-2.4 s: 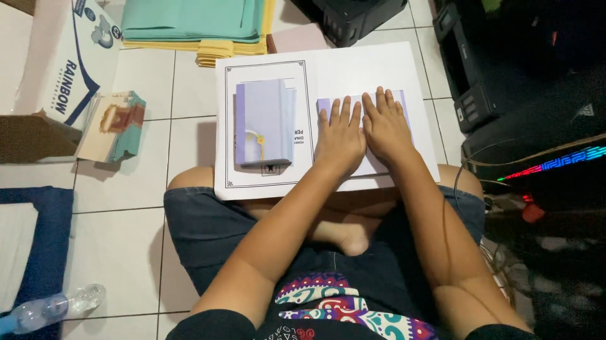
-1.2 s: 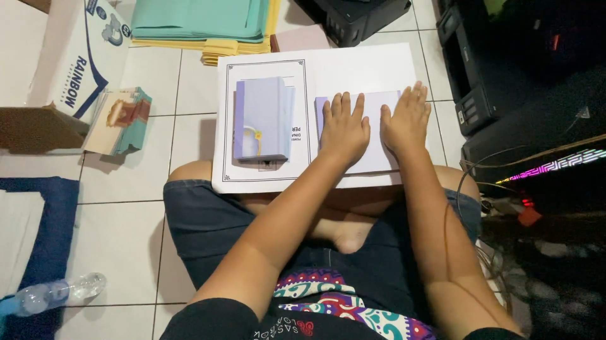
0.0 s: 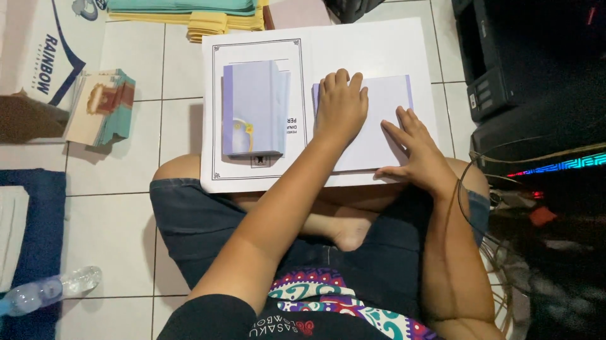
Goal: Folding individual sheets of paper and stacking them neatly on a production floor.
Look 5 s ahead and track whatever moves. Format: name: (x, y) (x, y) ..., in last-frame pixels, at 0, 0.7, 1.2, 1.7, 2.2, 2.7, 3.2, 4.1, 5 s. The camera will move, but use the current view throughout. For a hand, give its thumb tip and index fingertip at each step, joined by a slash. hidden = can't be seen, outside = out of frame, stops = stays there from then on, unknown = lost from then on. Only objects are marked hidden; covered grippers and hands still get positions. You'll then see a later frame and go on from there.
left hand: (364, 89)/(360, 79) (366, 148)/(367, 122) (361, 158)/(360, 130) (360, 154)/(353, 124) (359, 147)/(352, 116) (354, 145)/(346, 115) (356, 148)/(347, 118) (375, 113)/(370, 86) (262, 116)/(234, 105)
right hand: (375, 177)/(382, 122) (378, 131)/(380, 108) (370, 122)/(372, 97) (366, 124)/(371, 97) (369, 128)/(372, 101) (361, 112)/(364, 87) (359, 112)/(365, 86) (388, 117)/(403, 95) (373, 121)/(389, 114)

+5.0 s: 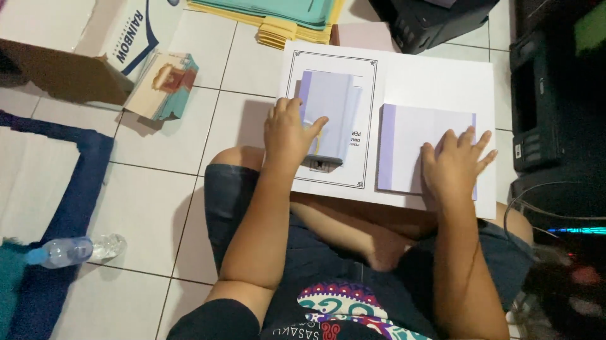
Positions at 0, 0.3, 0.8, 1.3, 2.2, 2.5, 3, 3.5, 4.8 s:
lavender folded paper sheet with purple edges: (325, 113) (328, 113) (340, 101) (431, 133) (432, 150) (432, 150) (430, 150) (429, 150) (423, 148)
left hand: (323, 120)/(299, 104) (326, 130)/(297, 116) (320, 107)/(322, 112) (384, 151)/(385, 149) (396, 199)/(396, 150) (396, 199)/(395, 149) (393, 197)/(396, 152) (395, 197)/(396, 153) (406, 175)/(400, 140)
right hand: (427, 146)/(443, 143) (341, 161)/(348, 129) (337, 163)/(343, 134) (463, 157)/(467, 144) (465, 166)/(476, 151) (462, 166)/(476, 153) (462, 165)/(477, 152) (456, 162)/(474, 141) (412, 134)/(422, 113)

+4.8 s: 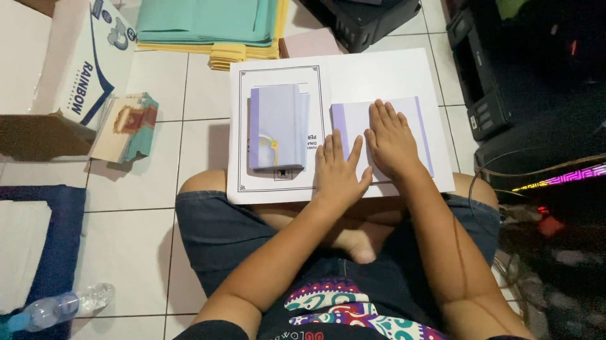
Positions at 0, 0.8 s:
left hand: (370, 170)/(358, 138) (379, 129)/(378, 105)
right hand: (368, 130)/(373, 108) (393, 138)/(409, 114)

